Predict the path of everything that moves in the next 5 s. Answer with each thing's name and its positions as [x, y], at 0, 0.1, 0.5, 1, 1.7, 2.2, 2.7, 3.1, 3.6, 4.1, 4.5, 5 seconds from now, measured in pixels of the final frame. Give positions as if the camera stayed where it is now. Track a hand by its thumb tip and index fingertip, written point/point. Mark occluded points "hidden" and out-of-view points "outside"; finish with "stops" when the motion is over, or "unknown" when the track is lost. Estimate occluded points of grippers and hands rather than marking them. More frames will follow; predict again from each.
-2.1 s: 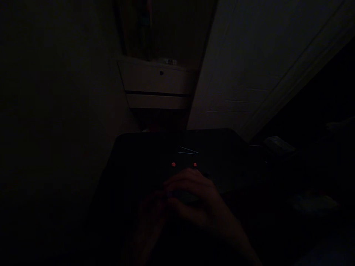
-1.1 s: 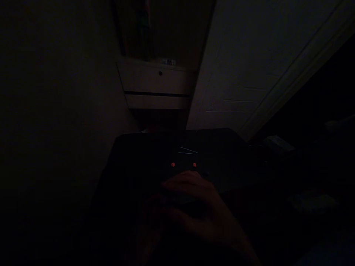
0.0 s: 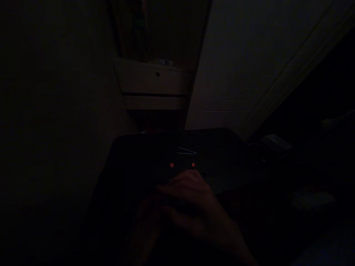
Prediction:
red and purple toy block assembly: [160, 198] [160, 198] [161, 199] [159, 205] [159, 203] [159, 203] [160, 197] [156, 191] [156, 195] [166, 194] stops
right hand: [163, 208]/[155, 191] [163, 209]/[155, 192] [165, 209]/[157, 191] [161, 221]/[155, 189] [166, 205]/[159, 190] [165, 207]/[159, 187] [170, 207]/[169, 174] [175, 196]/[170, 178] [167, 201]/[164, 175] [168, 206]/[174, 171] [170, 197]/[170, 181] [172, 197]/[171, 184]

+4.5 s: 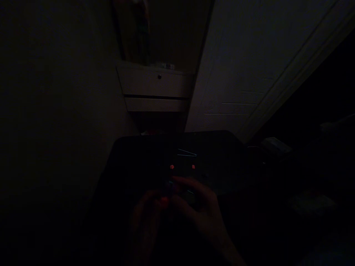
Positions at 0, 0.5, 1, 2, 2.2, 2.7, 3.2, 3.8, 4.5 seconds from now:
red and purple toy block assembly: [168, 194] [168, 193] [169, 194] [170, 200] [171, 202] [170, 203] [168, 202] [167, 200] [162, 197]
left hand: [158, 196]/[160, 196] [168, 197]/[165, 194] [171, 196]/[168, 191] [173, 206]/[171, 200] [173, 208]/[169, 202] [171, 206]/[168, 199] [171, 205]/[168, 200] [169, 204]/[165, 198] [162, 197]/[158, 193]
right hand: [171, 196]/[171, 181] [173, 196]/[172, 184] [174, 196]/[172, 185] [176, 203]/[169, 184] [176, 204]/[171, 184] [175, 204]/[170, 184] [173, 202]/[169, 184] [173, 199]/[169, 182] [187, 188]/[183, 174]

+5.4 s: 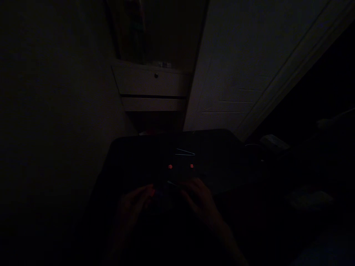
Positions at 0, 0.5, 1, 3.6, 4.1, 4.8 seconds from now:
red and purple toy block assembly: [156, 194] [156, 194] [152, 192] hidden hidden [174, 157]
right hand: [183, 190]/[178, 183] [190, 190]/[184, 182] [203, 177]/[202, 167] [242, 129]/[242, 131] [211, 134]/[209, 135] [181, 153]/[178, 145]

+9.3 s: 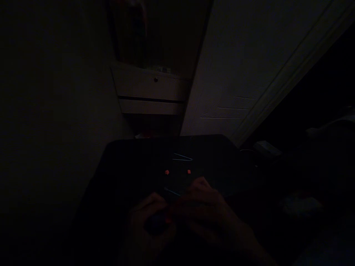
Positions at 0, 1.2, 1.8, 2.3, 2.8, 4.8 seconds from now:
red and purple toy block assembly: [163, 219] [168, 210] [169, 207] [169, 209] [169, 208] hidden
left hand: [169, 216]/[174, 216] [173, 210]/[172, 203] [166, 209]/[165, 202] [168, 211]/[165, 203] [169, 211]/[164, 204] unknown
right hand: [180, 219]/[168, 216] [194, 198]/[190, 192] [183, 213]/[184, 208] [181, 214]/[183, 206] [181, 213]/[184, 200] [166, 201]/[157, 193]

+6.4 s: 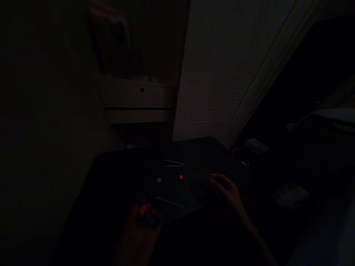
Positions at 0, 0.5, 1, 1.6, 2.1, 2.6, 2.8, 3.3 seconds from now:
red and purple toy block assembly: [147, 212] [150, 223] [155, 237] [155, 235] [155, 235] [155, 234] [155, 233] [158, 233]
right hand: [209, 179]/[210, 177] [161, 219]/[154, 210] [157, 241]/[149, 236] [147, 236]/[146, 229] [147, 236]/[151, 230] [152, 241]/[147, 231] [168, 265]/[142, 230] [168, 260]/[142, 229]

